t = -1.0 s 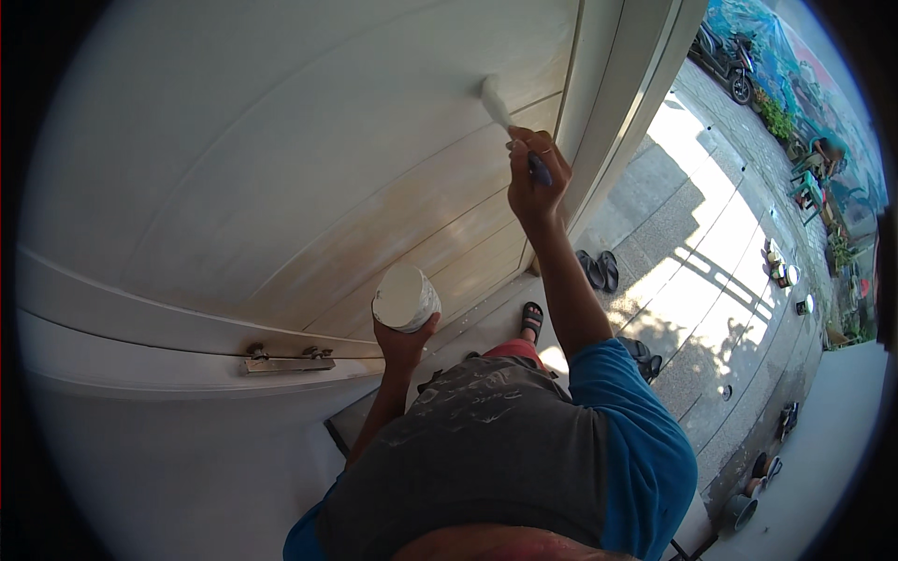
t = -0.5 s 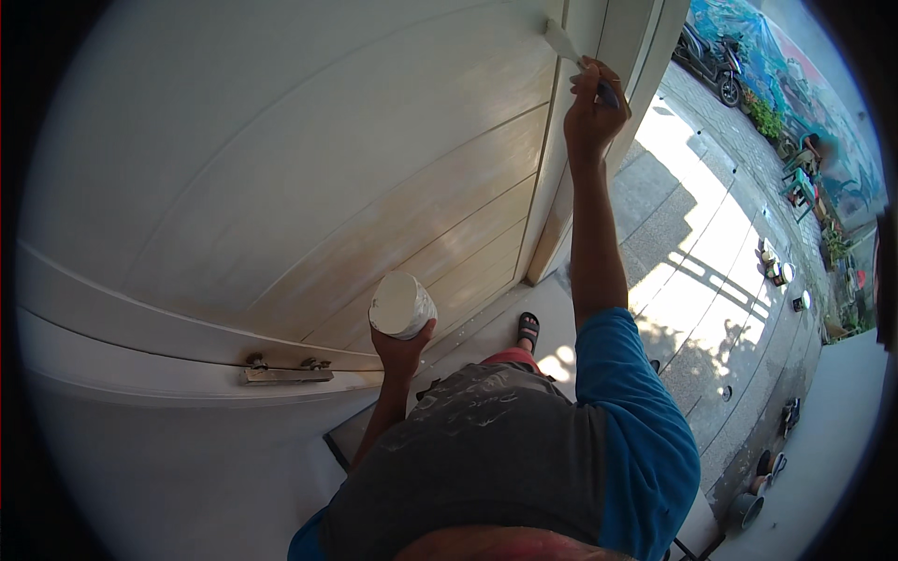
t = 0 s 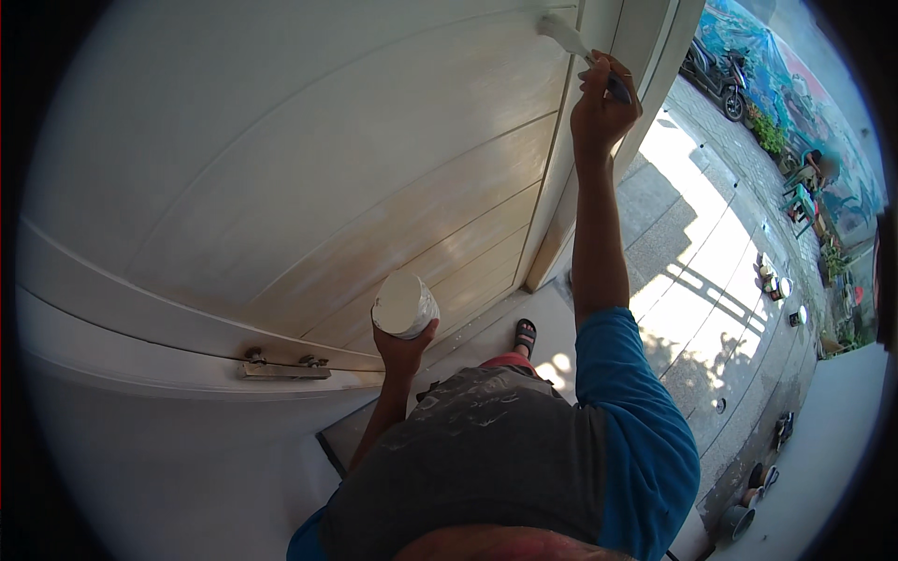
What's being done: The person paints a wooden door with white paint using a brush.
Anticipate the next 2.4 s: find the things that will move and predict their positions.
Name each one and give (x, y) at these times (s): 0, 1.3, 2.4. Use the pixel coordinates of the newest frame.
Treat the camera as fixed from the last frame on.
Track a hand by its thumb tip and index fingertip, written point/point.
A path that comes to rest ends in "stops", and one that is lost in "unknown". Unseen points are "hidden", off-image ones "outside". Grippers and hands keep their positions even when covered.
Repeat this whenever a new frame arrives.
paintbrush with blue handle: (585, 55) (555, 75) (614, 92)
small white paint container: (404, 306) (405, 307) (461, 316)
left hand: (435, 323)/(392, 297) (435, 324)/(394, 298) (494, 333)/(443, 305)
right hand: (601, 59)/(595, 54) (563, 82)/(558, 77) (656, 94)/(637, 87)

